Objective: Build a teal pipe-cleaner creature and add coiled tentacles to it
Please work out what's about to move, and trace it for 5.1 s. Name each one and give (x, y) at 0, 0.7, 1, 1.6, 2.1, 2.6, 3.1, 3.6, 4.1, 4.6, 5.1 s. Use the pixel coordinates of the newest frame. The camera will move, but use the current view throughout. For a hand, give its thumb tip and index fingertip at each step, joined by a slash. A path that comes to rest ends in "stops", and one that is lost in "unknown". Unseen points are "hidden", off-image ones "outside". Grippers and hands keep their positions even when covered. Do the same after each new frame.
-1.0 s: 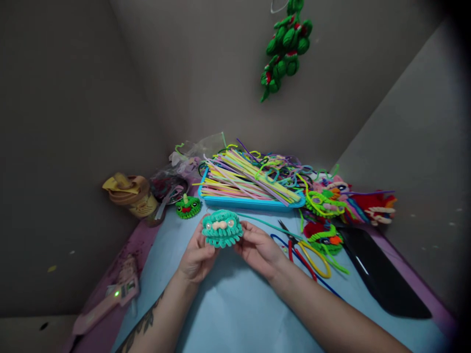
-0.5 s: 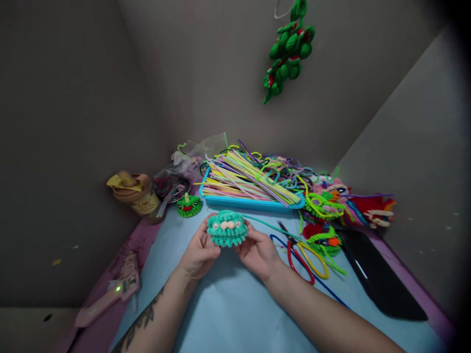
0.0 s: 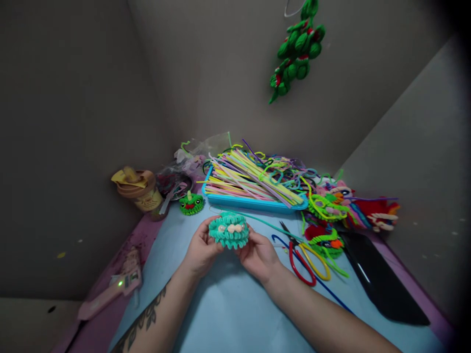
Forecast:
teal pipe-cleaner creature body: (229, 228) (227, 227) (229, 223) (232, 221) (228, 221) (228, 220) (224, 217) (229, 223) (206, 221) (206, 221) (203, 229)
coiled teal pipe-cleaner strip: (231, 244) (228, 242) (228, 237) (230, 235) (227, 235) (229, 234) (229, 231) (232, 233) (233, 238) (229, 238) (224, 235)
left hand: (227, 246)/(219, 219) (221, 242)/(215, 220) (227, 245)/(217, 211) (231, 240)/(217, 209) (217, 233)/(212, 209) (218, 233)/(212, 210) (220, 229)/(209, 206) (225, 233)/(227, 225) (228, 239)/(231, 238) (230, 240)/(231, 234) (194, 235)/(199, 234)
right hand: (241, 231)/(242, 222) (239, 234)/(242, 225) (241, 233)/(244, 224) (246, 226)/(251, 224) (242, 228)/(243, 230) (241, 235)/(239, 233) (242, 231)/(243, 238) (242, 232)/(236, 235) (236, 240)/(239, 245) (231, 236)/(233, 234) (235, 230)/(237, 230)

